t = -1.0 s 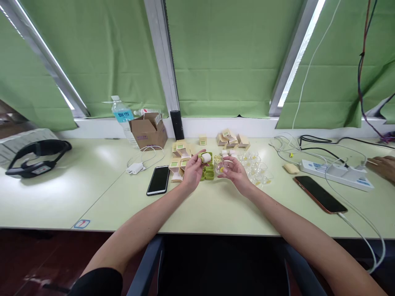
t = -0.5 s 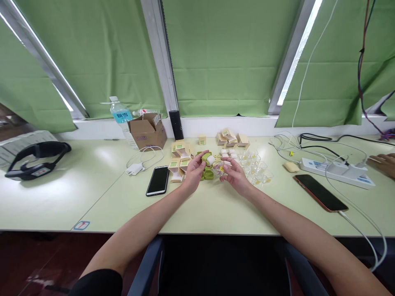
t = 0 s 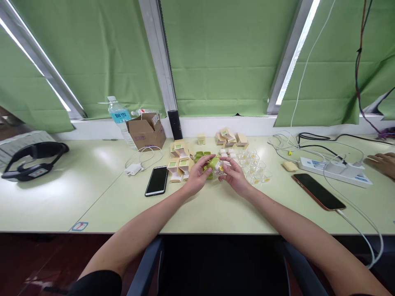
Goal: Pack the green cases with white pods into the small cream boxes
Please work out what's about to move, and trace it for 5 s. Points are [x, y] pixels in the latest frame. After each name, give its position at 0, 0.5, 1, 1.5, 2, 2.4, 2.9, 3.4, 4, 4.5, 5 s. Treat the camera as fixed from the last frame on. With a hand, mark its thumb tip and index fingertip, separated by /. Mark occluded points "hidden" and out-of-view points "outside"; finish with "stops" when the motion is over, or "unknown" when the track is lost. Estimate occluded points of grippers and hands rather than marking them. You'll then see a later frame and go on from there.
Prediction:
green case with white pod: [213, 163] [217, 165] [217, 162] [217, 165] [222, 173] [222, 178] stops
clear plastic lid: [220, 168] [221, 169] [219, 167] [217, 170] [221, 178] [222, 183] [222, 185] [222, 185] [222, 185] [222, 185] hidden
small cream box: [225, 133] [225, 133] [225, 133] [225, 133] [225, 133] [225, 133] [225, 133] [226, 134] [190, 145] [204, 155] [212, 159]
left hand: [213, 168]/[215, 155] [215, 170]/[216, 156] [216, 169]/[212, 158] [215, 169]/[215, 163] [212, 168]/[214, 164] [210, 168]/[213, 165] [209, 168]/[213, 166] [208, 167]/[212, 164] [192, 149]/[189, 149] [208, 159]/[198, 154] [214, 163]/[204, 157]
right hand: [223, 165]/[221, 160] [223, 166]/[221, 159] [221, 166]/[223, 158] [218, 168]/[222, 164] [221, 180]/[219, 171] [226, 183]/[219, 170] [238, 149]/[231, 147] [233, 146]/[227, 139] [221, 174]/[209, 168] [225, 167]/[220, 157] [221, 175]/[217, 162]

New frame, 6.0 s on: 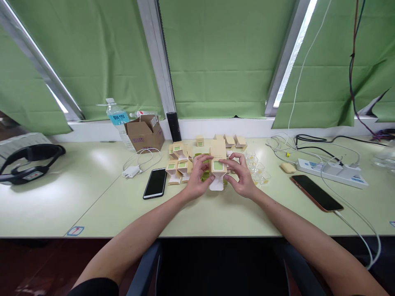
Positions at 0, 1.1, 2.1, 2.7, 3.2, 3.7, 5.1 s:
left hand: [216, 176]/[213, 158] [219, 184]/[215, 155] [215, 175]/[211, 158] [215, 174]/[210, 158] unknown
right hand: [224, 174]/[219, 161] [226, 168]/[223, 157] [222, 176]/[218, 161] [221, 178]/[220, 158] [226, 168]/[222, 155] [225, 170]/[225, 153] [225, 171]/[229, 152]

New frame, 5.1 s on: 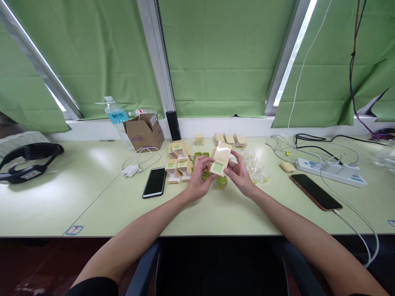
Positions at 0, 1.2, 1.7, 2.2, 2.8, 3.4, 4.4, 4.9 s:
green case with white pod: [222, 182] [221, 180] [238, 155] [230, 164] [240, 155] [240, 158] [222, 172] [222, 171]
clear plastic lid: [222, 187] [221, 185] [236, 160] [228, 168] [235, 157] [235, 160] hidden hidden
small cream box: [219, 164] [204, 157] [220, 158] [207, 166] [220, 183] stops
left hand: [216, 174]/[214, 162] [204, 162]/[195, 151] [210, 168]/[205, 155] [215, 174]/[214, 164] [212, 189]/[220, 175] [218, 181]/[220, 173] [211, 180]/[220, 166] [211, 180]/[220, 165]
right hand: [225, 170]/[229, 151] [219, 184]/[219, 174] [234, 161]/[234, 153] [227, 169]/[227, 161] [234, 160]/[237, 152] [236, 165]/[239, 152] [222, 178]/[223, 173] [224, 177]/[223, 172]

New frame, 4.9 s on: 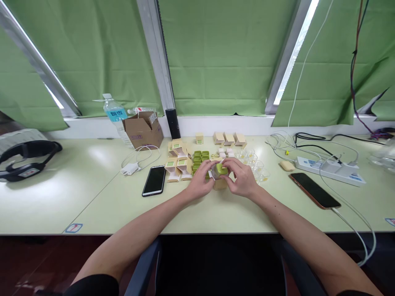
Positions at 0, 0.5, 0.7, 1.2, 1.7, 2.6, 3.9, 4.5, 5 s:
green case with white pod: [222, 169] [218, 177] [218, 177] [218, 177] hidden hidden hidden hidden hidden
left hand: [211, 179]/[220, 163] [211, 180]/[221, 163] [211, 179]/[221, 163] [210, 174]/[219, 163] [215, 175]/[214, 166] [210, 174]/[213, 173] [208, 178]/[214, 183] [204, 176]/[214, 171] [211, 183]/[220, 177]
right hand: [224, 175]/[223, 171] [225, 173]/[224, 177] [227, 170]/[225, 173] [225, 170]/[226, 163] [221, 173]/[222, 166] [222, 175]/[223, 174] [224, 173]/[222, 184] [224, 178]/[225, 185] [225, 166]/[225, 169]

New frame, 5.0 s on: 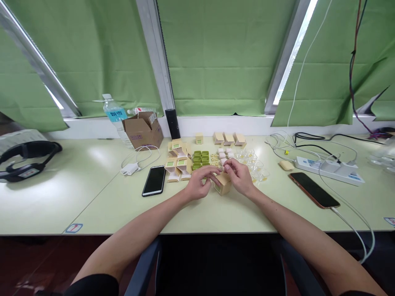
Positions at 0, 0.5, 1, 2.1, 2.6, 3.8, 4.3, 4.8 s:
small cream box: [223, 183] [222, 184] [223, 181] [200, 142] stops
empty green case: hidden [206, 174] [206, 174] [206, 174] [206, 174] [206, 174] [207, 172] [203, 164]
left hand: [210, 183]/[220, 177] [214, 180]/[220, 169] [220, 186]/[227, 170] [195, 146]/[198, 141] [197, 150]/[200, 147] [203, 178]/[206, 176] [203, 177]/[204, 179] [200, 170]/[201, 160]
right hand: [225, 166]/[224, 169] [230, 158]/[226, 161] [240, 154]/[237, 155] [237, 155]/[234, 154] [236, 156]/[232, 155] [217, 184]/[218, 185] [221, 179]/[220, 182] [219, 181]/[220, 183]

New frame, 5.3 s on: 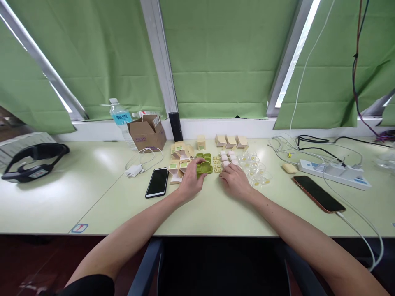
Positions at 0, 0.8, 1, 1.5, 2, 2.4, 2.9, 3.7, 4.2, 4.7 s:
empty green case: [206, 168] [208, 168] [208, 169] [213, 174] [214, 176] [215, 179] [216, 182] [215, 175] stops
left hand: [204, 173]/[204, 162] [206, 174]/[205, 161] [207, 175]/[207, 163] [213, 178]/[215, 167] [213, 179]/[218, 166] [215, 181]/[219, 168] [216, 185]/[220, 173] [218, 179]/[210, 170] [214, 175]/[211, 176] [213, 172]/[209, 175]
right hand: [224, 179]/[221, 179] [225, 173]/[220, 173] [226, 171]/[223, 173] [227, 168]/[222, 168] [222, 176]/[217, 175] [219, 178]/[215, 180] [218, 179]/[216, 185] [215, 181]/[215, 168] [217, 180]/[216, 169] [218, 179]/[217, 169]

